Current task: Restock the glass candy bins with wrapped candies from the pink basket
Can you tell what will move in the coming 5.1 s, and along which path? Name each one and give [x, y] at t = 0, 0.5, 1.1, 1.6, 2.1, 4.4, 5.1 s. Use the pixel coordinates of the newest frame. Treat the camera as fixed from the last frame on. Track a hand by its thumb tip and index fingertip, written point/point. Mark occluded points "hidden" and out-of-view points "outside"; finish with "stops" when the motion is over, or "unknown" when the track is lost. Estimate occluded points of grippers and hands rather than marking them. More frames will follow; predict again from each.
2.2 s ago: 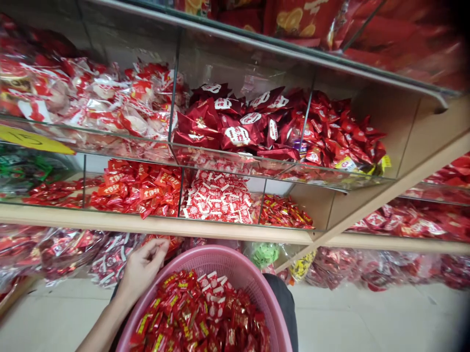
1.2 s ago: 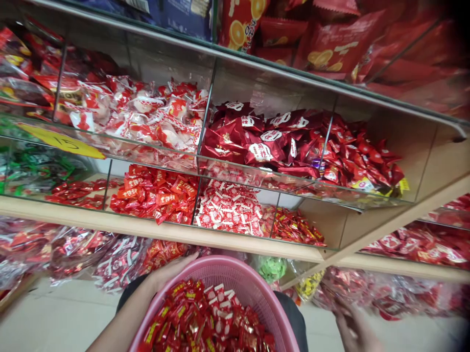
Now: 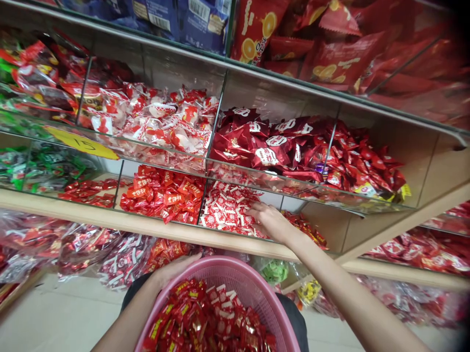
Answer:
pink plastic basket: [217, 319] [216, 319] [216, 330] [214, 338] hidden [214, 323] [215, 331]
handful of red-and-white candies: hidden hidden hidden hidden hidden [224, 193] [223, 249]
right hand: [252, 224]/[246, 216] [254, 217]/[251, 211] [249, 224]/[250, 219] [254, 233]/[254, 228] [224, 294]/[217, 286] [221, 196]/[227, 195] [217, 258]/[214, 240]

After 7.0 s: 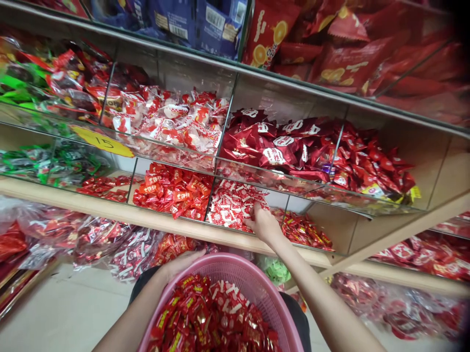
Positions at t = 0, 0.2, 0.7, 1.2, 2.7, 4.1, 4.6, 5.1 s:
pink plastic basket: [220, 317] [220, 315] [221, 315] [220, 314] hidden [219, 335] stops
handful of red-and-white candies: hidden hidden [247, 203] [235, 202] [236, 270] hidden hidden hidden
right hand: [248, 219]/[252, 214] [248, 219]/[252, 214] [241, 211]/[244, 205] [226, 212]/[232, 204] [237, 278]/[235, 271] [249, 305]/[247, 307] [256, 308]/[257, 314] [265, 337]/[255, 329]

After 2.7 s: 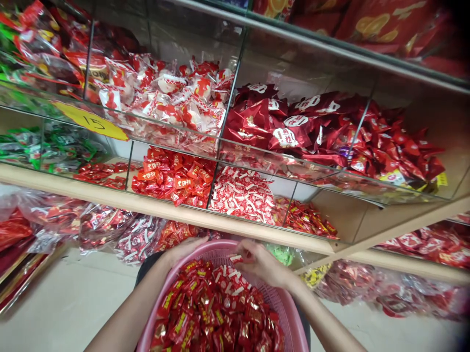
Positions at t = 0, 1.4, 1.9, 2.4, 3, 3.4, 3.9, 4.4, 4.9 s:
pink plastic basket: hidden [222, 316] [223, 317] [223, 316] [222, 314] [222, 313] [223, 306] [223, 301] [224, 298]
right hand: [240, 265]/[238, 258] [250, 289]/[249, 290] [258, 292]/[259, 297] [266, 318]/[257, 311] [244, 306]/[240, 296] [248, 298]/[239, 294] [241, 305]/[230, 294] [246, 218]/[240, 209] [248, 206]/[245, 211]

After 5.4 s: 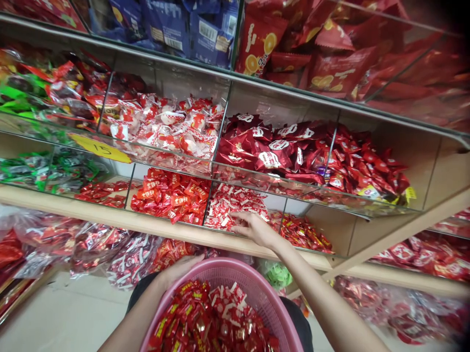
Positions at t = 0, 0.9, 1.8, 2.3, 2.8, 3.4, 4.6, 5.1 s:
pink plastic basket: [221, 320] [219, 335] [219, 330] [222, 323] [222, 318] hidden [222, 318] [220, 327]
handful of red-and-white candies: hidden hidden hidden hidden hidden hidden [229, 208] [224, 289]
right hand: [231, 228]/[228, 219] [242, 222]/[242, 224] [216, 291]/[214, 293] [238, 228]/[236, 224] [236, 225]/[238, 225] [226, 211]/[224, 203] [227, 210]/[224, 197] [225, 300]/[217, 284]

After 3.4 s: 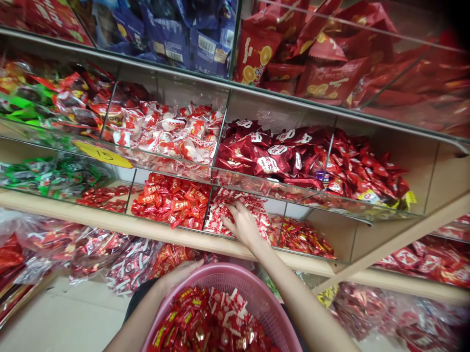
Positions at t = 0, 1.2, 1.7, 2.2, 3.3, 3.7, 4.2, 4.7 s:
pink plastic basket: hidden [222, 326] [221, 336] [222, 338] [220, 332] [222, 327] [223, 325] [220, 340]
handful of red-and-white candies: hidden [229, 213] [225, 296] hidden hidden hidden hidden hidden
handful of red-and-white candies: hidden hidden hidden hidden hidden hidden [224, 223] [224, 264]
right hand: [226, 216]/[225, 207] [227, 215]/[225, 202] [225, 307]/[217, 290] [233, 315]/[232, 309] [229, 231]/[223, 227] [223, 232]/[211, 223] [218, 227]/[213, 219] [227, 271]/[223, 257]

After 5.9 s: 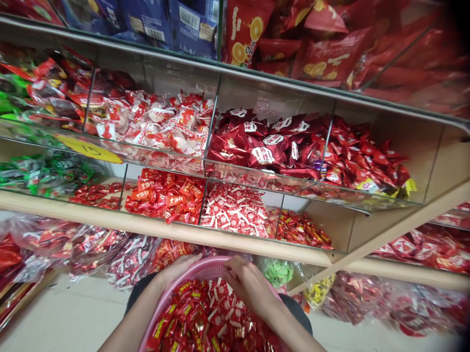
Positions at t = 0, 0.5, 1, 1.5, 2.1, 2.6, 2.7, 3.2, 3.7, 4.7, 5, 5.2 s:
pink plastic basket: [219, 319] [220, 315] [219, 310] [220, 308] stops
right hand: [228, 274]/[223, 275] [241, 198]/[243, 191] [233, 193]/[238, 190] [233, 199]/[233, 191] [229, 214]/[227, 197] [228, 218]/[228, 199] [228, 218]/[228, 200] [231, 216]/[229, 202] [240, 211]/[228, 201] [251, 220]/[242, 208] [254, 216]/[243, 203] [252, 220]/[240, 207]

